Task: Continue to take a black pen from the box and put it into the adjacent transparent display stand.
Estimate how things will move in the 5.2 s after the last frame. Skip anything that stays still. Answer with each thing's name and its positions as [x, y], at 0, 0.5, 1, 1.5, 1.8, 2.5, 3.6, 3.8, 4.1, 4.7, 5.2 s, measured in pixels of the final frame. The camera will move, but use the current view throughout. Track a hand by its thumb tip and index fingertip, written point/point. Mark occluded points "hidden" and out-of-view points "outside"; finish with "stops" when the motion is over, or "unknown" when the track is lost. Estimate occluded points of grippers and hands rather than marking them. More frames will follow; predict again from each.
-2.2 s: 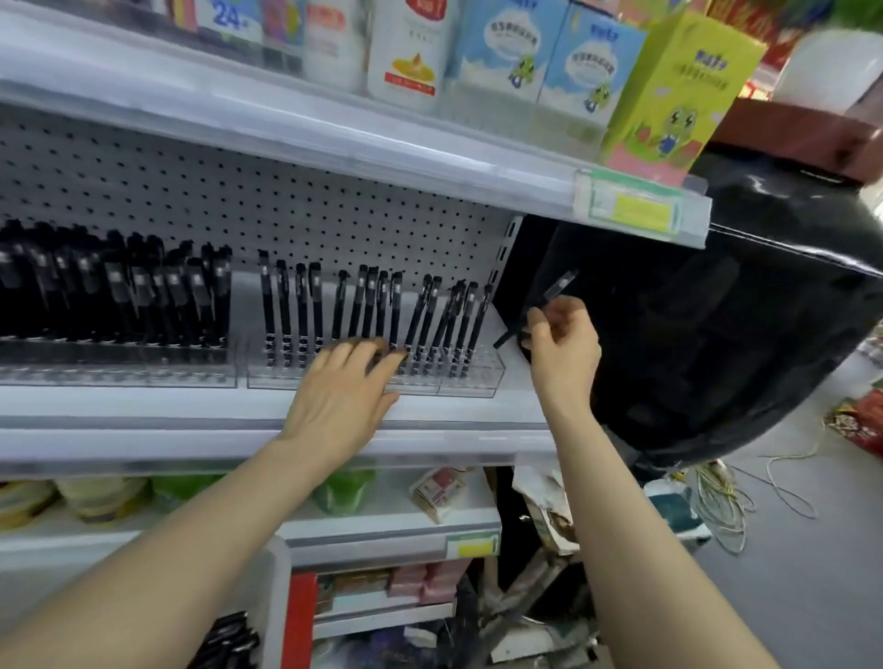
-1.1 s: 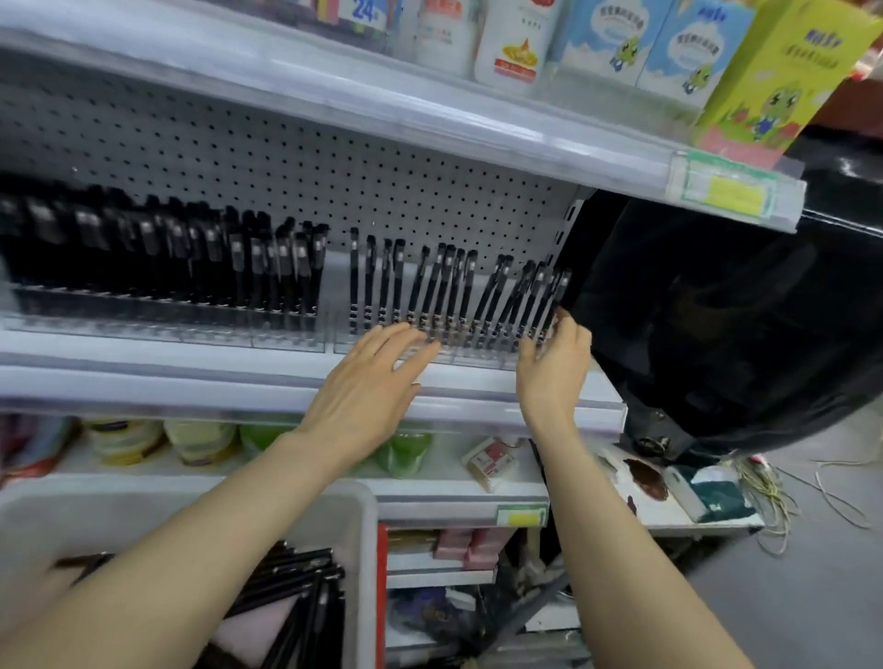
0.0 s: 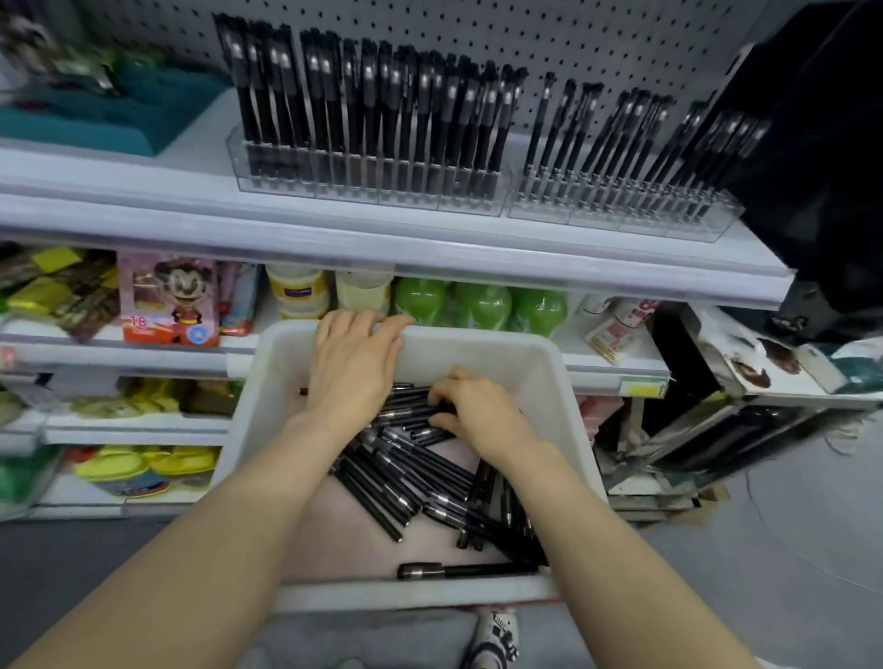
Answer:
black pen: [421, 410] [477, 346] [621, 95] [549, 128] [547, 128] [550, 126] [550, 126] [550, 126] [550, 126] hidden hidden
black pen: hidden hidden hidden hidden hidden hidden [446, 378] [502, 305] [601, 172] [566, 125] [566, 122]
left hand: [396, 336]/[403, 317] [395, 338]/[403, 315] [475, 232]/[515, 175] [479, 235]/[508, 182] [481, 236]/[510, 182] [418, 308]/[424, 271] [403, 327]/[409, 307] [428, 301]/[435, 270] [509, 227]/[521, 184] [490, 231]/[521, 180] [485, 236]/[519, 182]
right hand: [432, 420]/[431, 400] [478, 358]/[477, 356] [616, 100]/[615, 106] [544, 139]/[549, 137] [543, 139]/[549, 137] [534, 199]/[527, 200] [466, 395]/[460, 387] [495, 324]/[494, 312] [585, 190]/[592, 183] [551, 152]/[555, 154] [552, 160]/[555, 164]

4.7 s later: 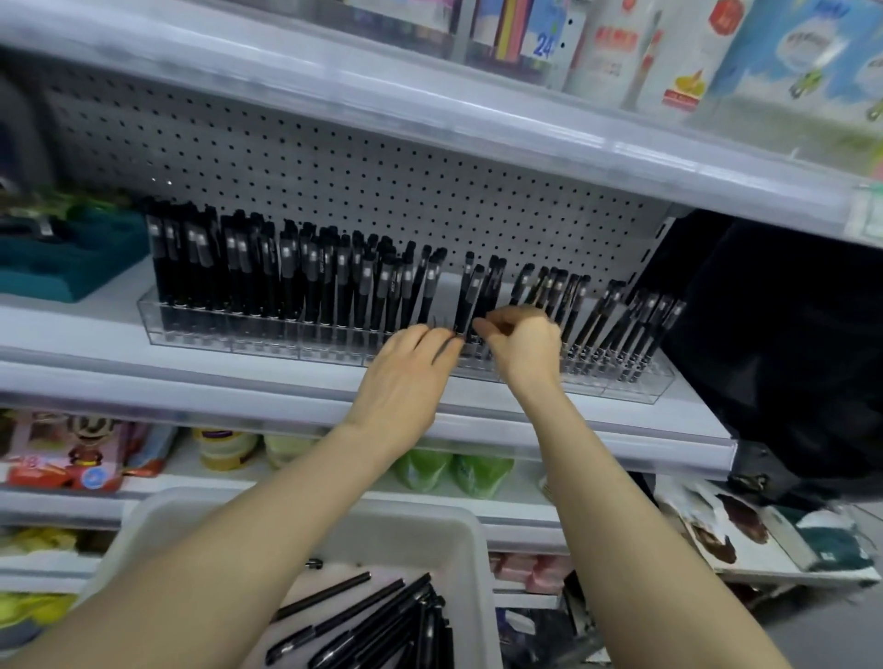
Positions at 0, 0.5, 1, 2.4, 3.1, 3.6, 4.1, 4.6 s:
black pen: [315, 597] [315, 597] [315, 597] [539, 345] [503, 302] [501, 306] [486, 317] hidden
black pen: [312, 564] [312, 564] [312, 564] [312, 564] [312, 564] [312, 564] [312, 564] [279, 575]
left hand: [415, 391]/[447, 343] [410, 396]/[443, 346] [280, 494]/[294, 469] [423, 396]/[450, 354] [421, 384]/[455, 341] [404, 397]/[441, 348] [234, 495]/[250, 466] [247, 499]/[261, 494]
right hand: [478, 317]/[485, 316] [480, 324]/[485, 325] [369, 474]/[366, 476] [552, 330]/[551, 333] [496, 308]/[503, 308] [497, 320]/[503, 320] [343, 491]/[343, 491] [310, 596]/[294, 577]

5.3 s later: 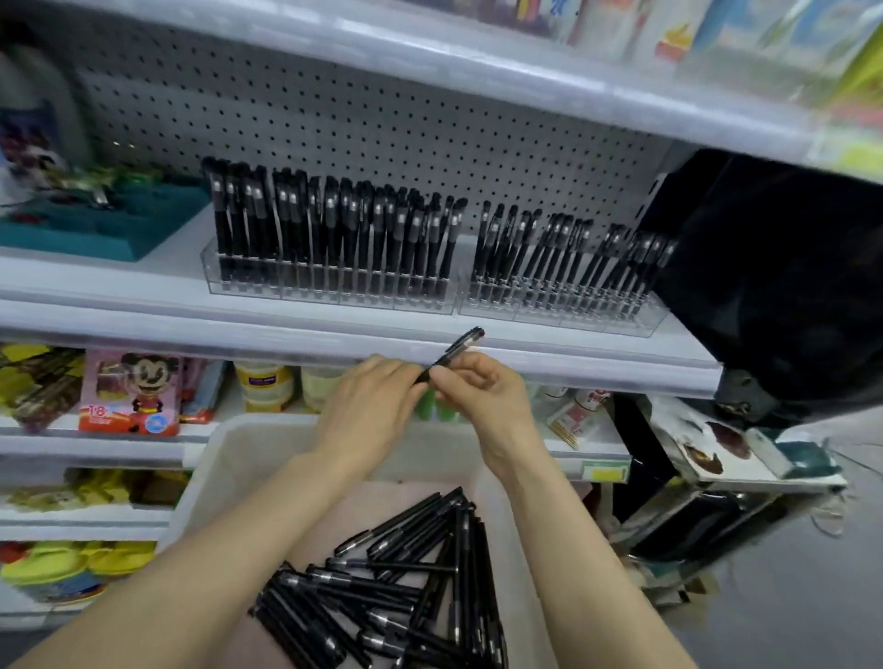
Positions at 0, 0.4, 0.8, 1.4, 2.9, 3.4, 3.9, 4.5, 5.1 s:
black pen: [444, 359] [554, 273] [528, 241] [524, 256] [528, 255] hidden hidden hidden hidden
black pen: [388, 523] [388, 523] [388, 523] [388, 523] [390, 530] [474, 363] [570, 224] [551, 254] [549, 263]
left hand: [424, 384]/[412, 388] [470, 324]/[481, 285] [452, 327]/[474, 288] [443, 330]/[460, 291] [331, 440]/[335, 411] [415, 325]/[420, 303] [450, 324]/[477, 286] [450, 327]/[482, 284] [357, 416]/[371, 379]
right hand: [433, 375]/[443, 366] [565, 267]/[570, 267] [533, 241]/[538, 238] [532, 272]/[537, 257] [409, 509]/[395, 509] [477, 354]/[468, 351] [571, 219]/[569, 220] [538, 257]/[541, 257] [486, 359]/[475, 351]

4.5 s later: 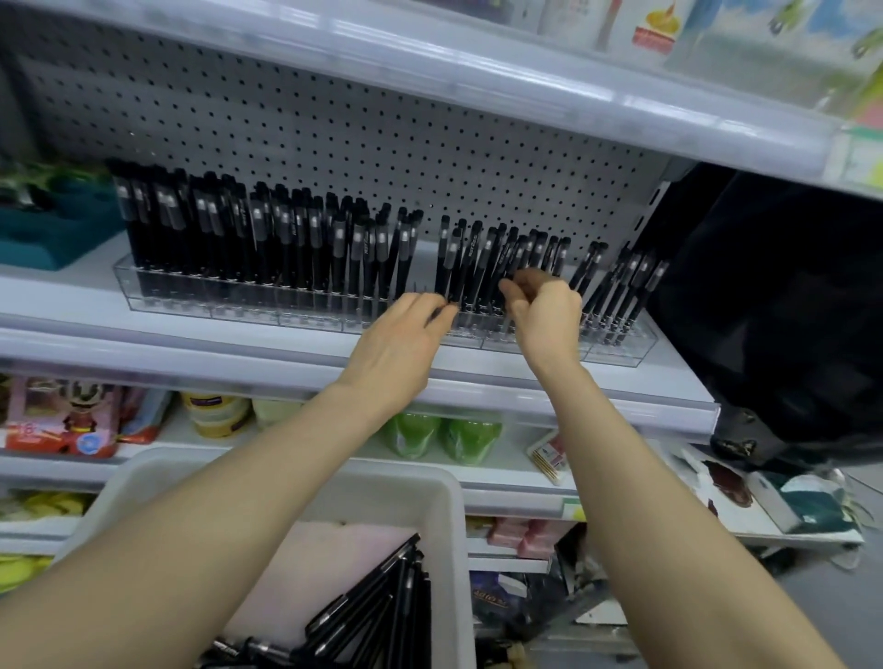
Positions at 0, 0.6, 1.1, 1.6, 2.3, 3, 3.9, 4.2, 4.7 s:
black pen: [521, 276] [509, 291] hidden hidden hidden hidden hidden hidden hidden
black pen: hidden hidden hidden hidden [289, 587] [361, 510] [551, 257] [556, 240] [539, 277]
pile of black pens: [359, 621] [359, 621] [359, 621] [322, 633] [386, 643] [352, 639] stops
left hand: [404, 355]/[443, 307] [288, 456]/[306, 413] [276, 473]/[306, 436] [226, 464]/[261, 430] [224, 466]/[263, 430] [372, 514]/[353, 521] [441, 352]/[464, 307] [439, 352]/[463, 310] [447, 351]/[465, 306]
right hand: [508, 278]/[514, 277] [436, 398]/[424, 388] outside/[228, 631] outside/[117, 601] [295, 590]/[288, 584] [399, 476]/[409, 452] [554, 247]/[559, 232] [560, 231]/[564, 217] [526, 282]/[529, 272]

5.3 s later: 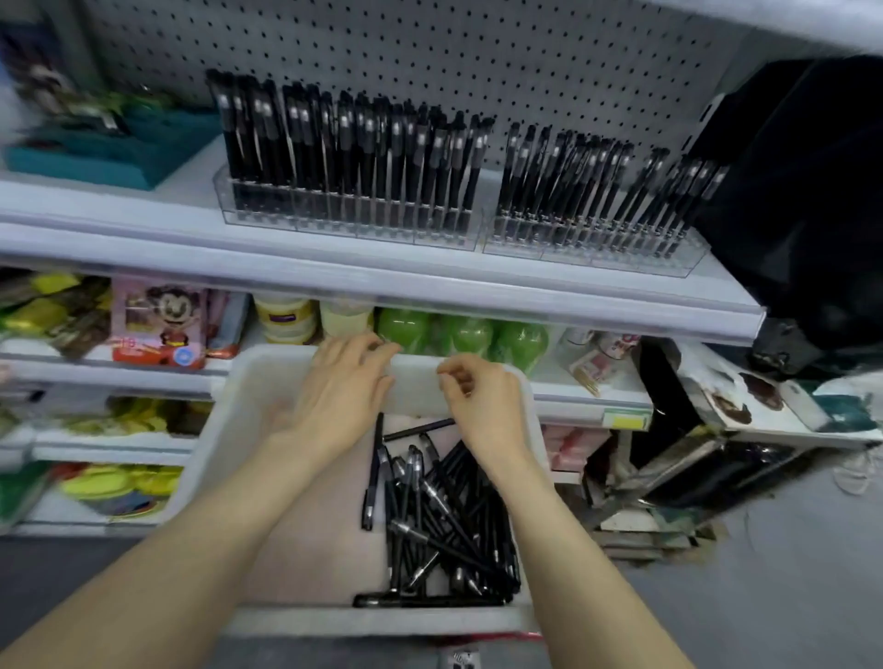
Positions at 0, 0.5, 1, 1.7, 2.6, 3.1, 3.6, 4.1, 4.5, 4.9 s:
black pen: [421, 429] [428, 417] [490, 317] [629, 153] [610, 185] hidden hidden hidden hidden hidden
black pen: hidden hidden hidden hidden hidden hidden [430, 449] [509, 350] [691, 167] [623, 180]
left hand: [387, 376]/[389, 346] [396, 385]/[408, 347] [464, 337]/[454, 336] [500, 262]/[522, 215] [455, 289]/[467, 252] [365, 388]/[373, 345] [365, 390]/[372, 350] [432, 324]/[436, 292] [520, 244]/[534, 207] [506, 264]/[528, 218]
right hand: [450, 379]/[437, 373] [447, 429]/[423, 412] [495, 318]/[510, 305] [630, 144]/[630, 146] [591, 231]/[603, 209] [434, 420]/[429, 423] [418, 442]/[429, 427] [518, 310]/[525, 316] [682, 157]/[688, 164] [623, 169]/[630, 161]

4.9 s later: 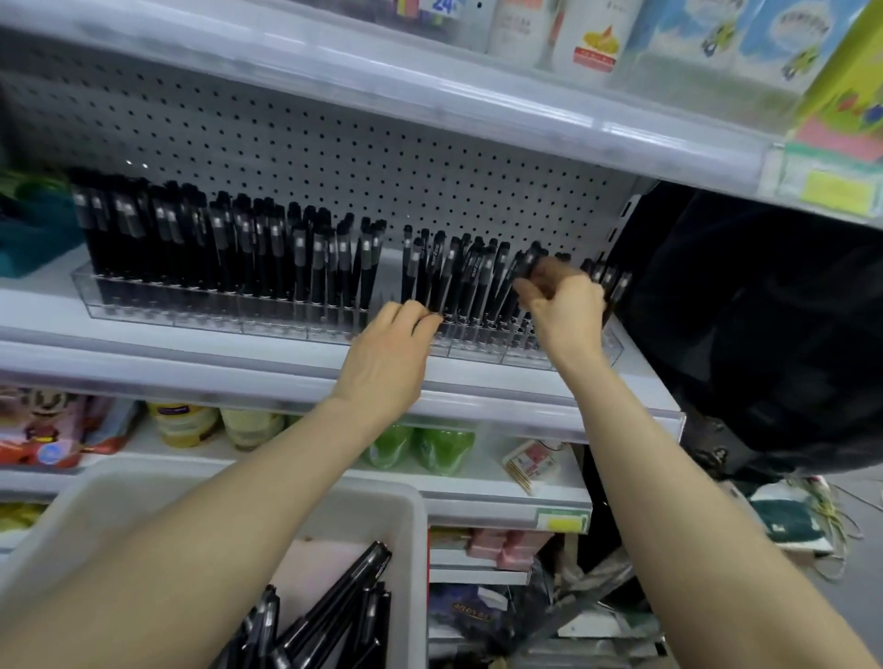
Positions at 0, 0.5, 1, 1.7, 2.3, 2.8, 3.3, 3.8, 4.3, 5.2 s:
black pen: hidden hidden hidden [314, 620] [301, 580] [445, 407] [571, 275] [542, 293] [534, 292] hidden
left hand: [407, 363]/[430, 317] [405, 368]/[429, 319] [358, 407]/[375, 366] [250, 533]/[265, 466] [234, 511]/[269, 459] [380, 390]/[395, 363] [422, 350]/[440, 306] [412, 359]/[436, 317] [390, 375]/[404, 334] [256, 512]/[273, 462]
right hand: [521, 274]/[531, 264] [514, 291]/[521, 286] [491, 352]/[493, 336] [350, 563]/[360, 549] [306, 546]/[320, 521] [455, 396]/[458, 396] [574, 267]/[569, 269] [529, 297]/[534, 292] [525, 331]/[533, 311] [310, 578]/[330, 542]

